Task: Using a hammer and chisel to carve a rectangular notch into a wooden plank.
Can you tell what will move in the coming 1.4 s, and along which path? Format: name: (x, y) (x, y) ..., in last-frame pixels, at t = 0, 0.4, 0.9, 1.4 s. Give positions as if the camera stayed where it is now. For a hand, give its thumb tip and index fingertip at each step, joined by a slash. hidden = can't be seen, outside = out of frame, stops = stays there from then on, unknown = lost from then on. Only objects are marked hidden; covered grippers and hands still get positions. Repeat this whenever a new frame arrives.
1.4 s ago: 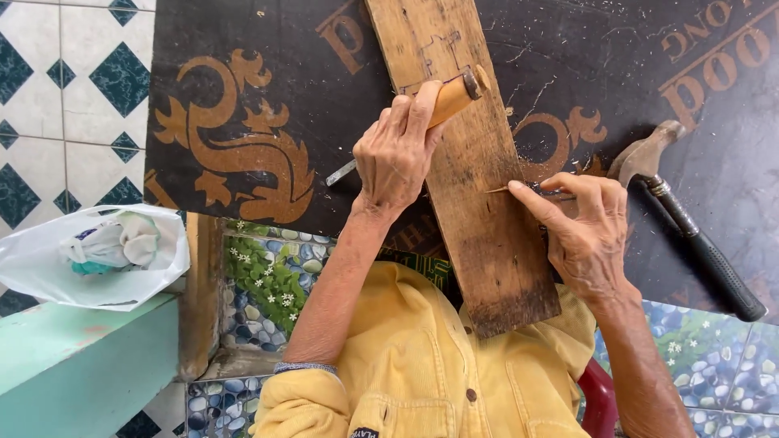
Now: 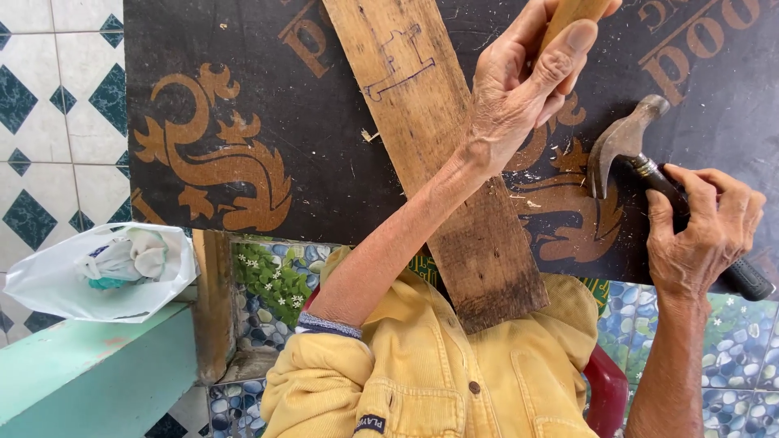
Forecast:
wooden-handled chisel: (570, 22) (536, 13) (549, 15) (558, 17)
left hand: (581, 38)/(608, 4) (556, 24)/outside (566, 27)/outside (569, 36)/outside

